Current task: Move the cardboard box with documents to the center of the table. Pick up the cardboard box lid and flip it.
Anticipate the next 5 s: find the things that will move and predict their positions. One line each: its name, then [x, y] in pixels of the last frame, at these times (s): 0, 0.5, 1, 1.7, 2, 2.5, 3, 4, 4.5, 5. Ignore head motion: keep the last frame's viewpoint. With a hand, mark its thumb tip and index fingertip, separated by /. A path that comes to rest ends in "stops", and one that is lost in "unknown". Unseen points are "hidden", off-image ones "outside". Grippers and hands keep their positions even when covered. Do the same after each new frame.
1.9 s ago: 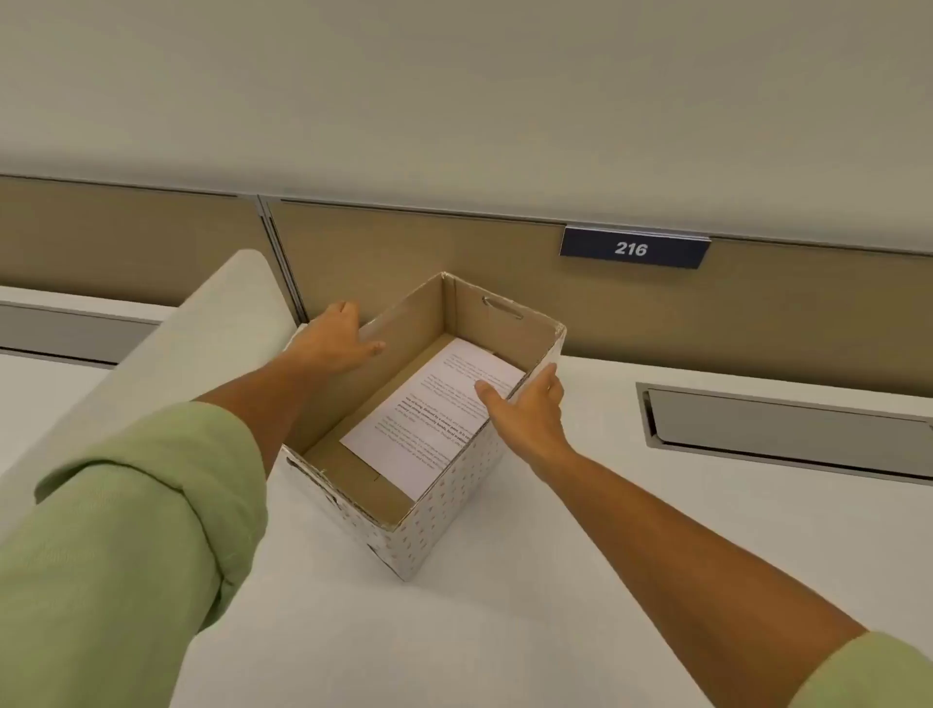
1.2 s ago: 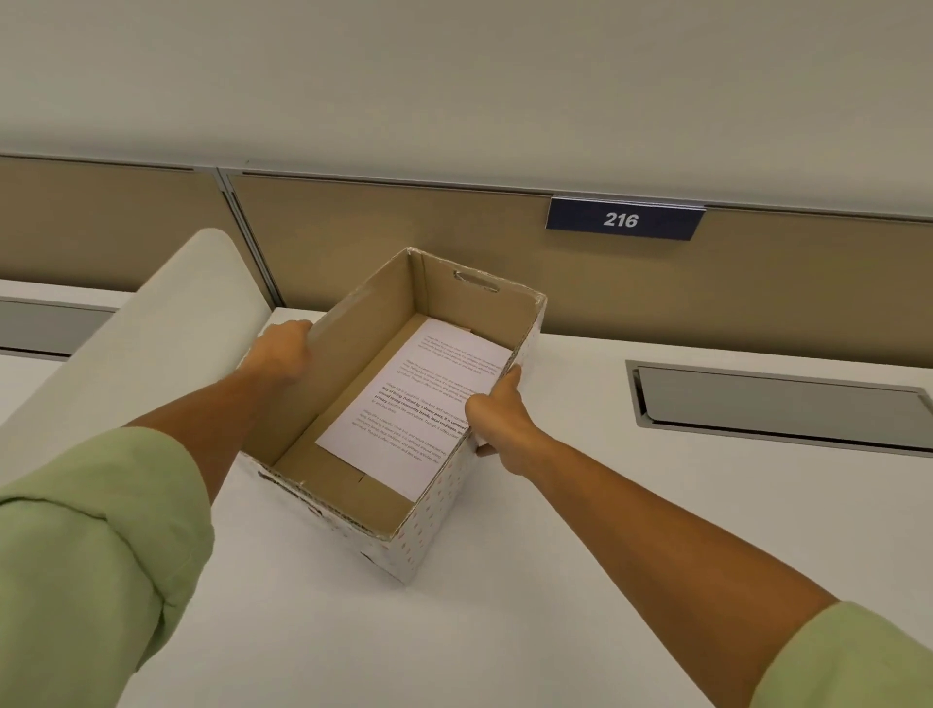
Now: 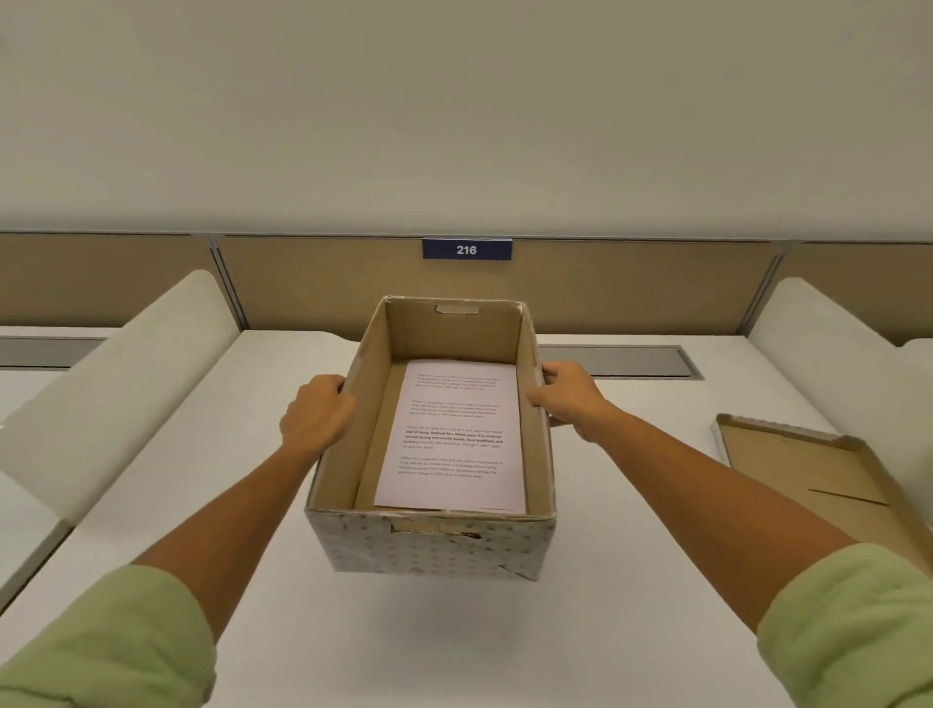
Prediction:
open cardboard box with documents: [440, 438] [491, 481] [490, 494] [477, 474] stops
heart-patterned cardboard box lid: [824, 489] [824, 489] [824, 489] [824, 489] [824, 489] [824, 489] [824, 489] [794, 570] [786, 573] [783, 558]
left hand: [341, 395]/[349, 405] [397, 441]/[405, 451] [400, 458]/[407, 466] [426, 436]/[398, 421] [455, 420]/[432, 412] [630, 413]/[588, 373] [791, 449]/[745, 402] [783, 503]/[737, 454] [759, 506]/[742, 475] [761, 506]/[747, 465]
right hand: [529, 397]/[522, 384] [571, 436]/[573, 415] [560, 447]/[563, 426] [568, 435]/[588, 417] [631, 430]/[645, 404] [803, 435]/[828, 391] outside outside outside outside

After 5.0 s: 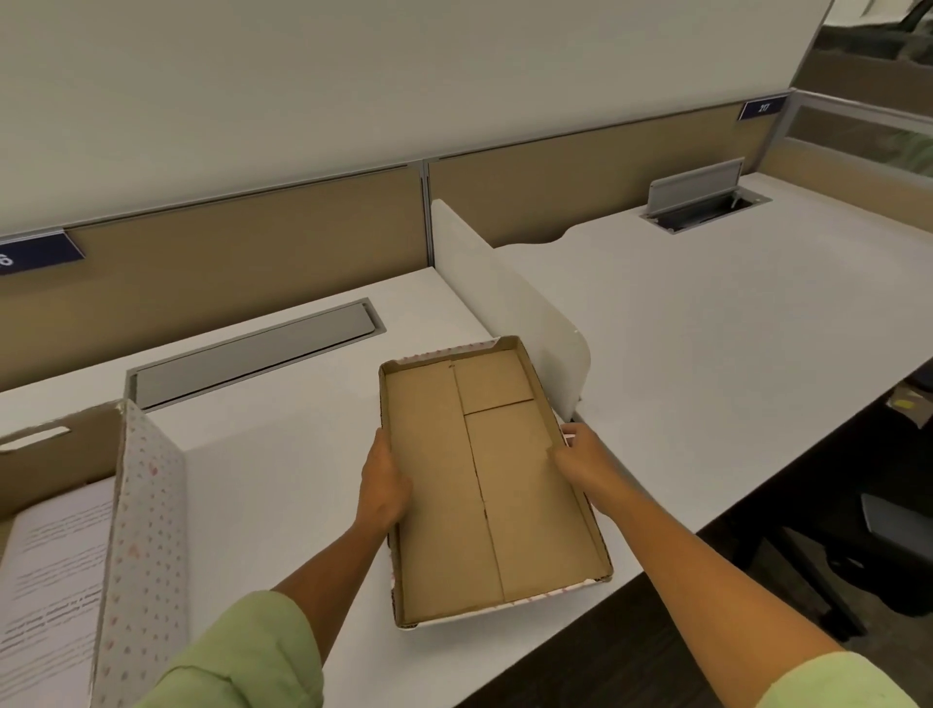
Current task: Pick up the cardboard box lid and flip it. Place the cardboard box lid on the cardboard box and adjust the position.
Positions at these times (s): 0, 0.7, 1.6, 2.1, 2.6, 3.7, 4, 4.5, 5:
heart-patterned cardboard box lid: [485, 476] [506, 422] [492, 416] [459, 414] [212, 557] outside outside outside outside
left hand: [402, 470]/[389, 429] [510, 371]/[511, 377] [449, 376]/[456, 379] [353, 393]/[355, 365] outside outside outside outside outside
right hand: [551, 449]/[555, 430] [550, 392]/[568, 354] [537, 409]/[546, 376] [548, 385]/[543, 378] [328, 487]/[372, 430] outside/[21, 452] outside/[48, 448] outside/[67, 473] outside/[88, 480]

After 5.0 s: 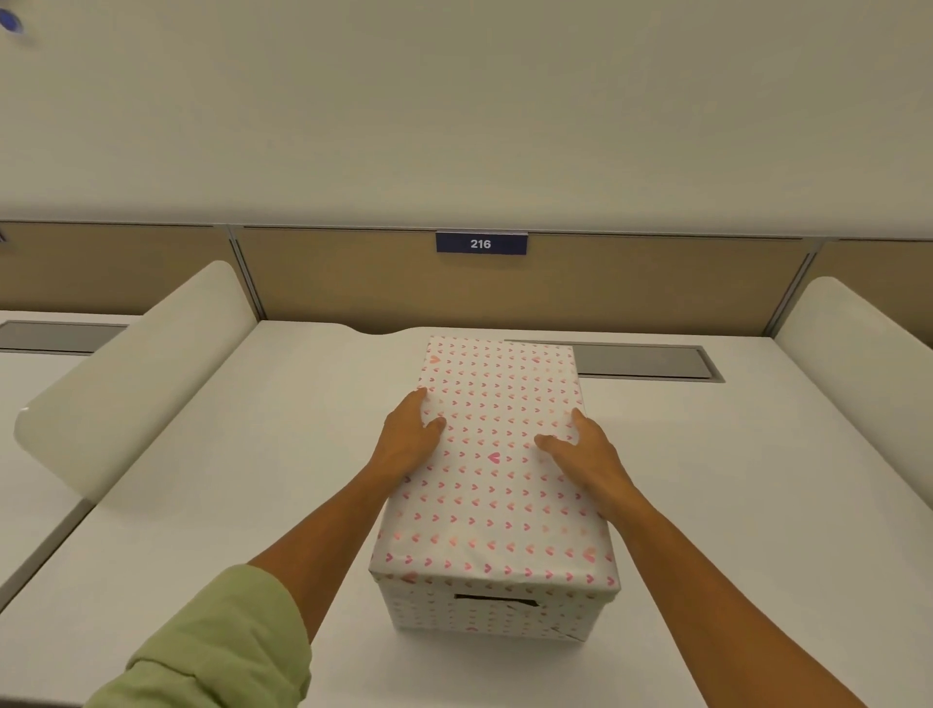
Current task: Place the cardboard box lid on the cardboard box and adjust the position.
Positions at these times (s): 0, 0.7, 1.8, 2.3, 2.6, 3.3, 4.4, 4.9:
open cardboard box with documents: [496, 518] [496, 518] [496, 518] [496, 518] [496, 518] [493, 514] [443, 475] [326, 417]
heart-patterned cardboard box lid: [496, 455] [494, 461] [494, 470] [493, 471] [494, 471] [490, 470] [442, 426] [340, 371]
left hand: [444, 417]/[423, 388] [442, 426]/[422, 399] [489, 444]/[470, 403] [485, 441]/[464, 405] [469, 436]/[436, 399] [399, 432]/[433, 456] [353, 391]/[382, 415] unknown
right hand: [536, 433]/[574, 409] [530, 447]/[568, 417] [499, 452]/[530, 409] [501, 448]/[531, 410] [510, 443]/[542, 406] [590, 461]/[541, 480] [540, 413]/[495, 432] unknown

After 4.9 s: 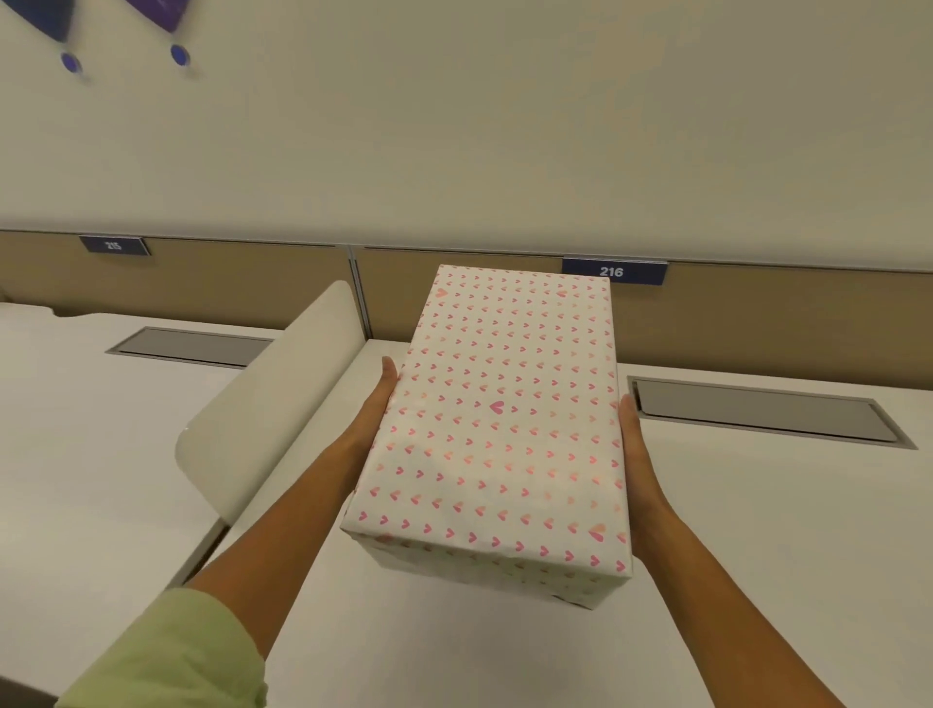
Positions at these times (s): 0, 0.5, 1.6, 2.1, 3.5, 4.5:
open cardboard box with documents: [498, 478] [396, 410] [352, 398] [356, 414] [357, 405] [342, 415]
heart-patterned cardboard box lid: [502, 420] [401, 356] [357, 357] [358, 374] [360, 361] [345, 363]

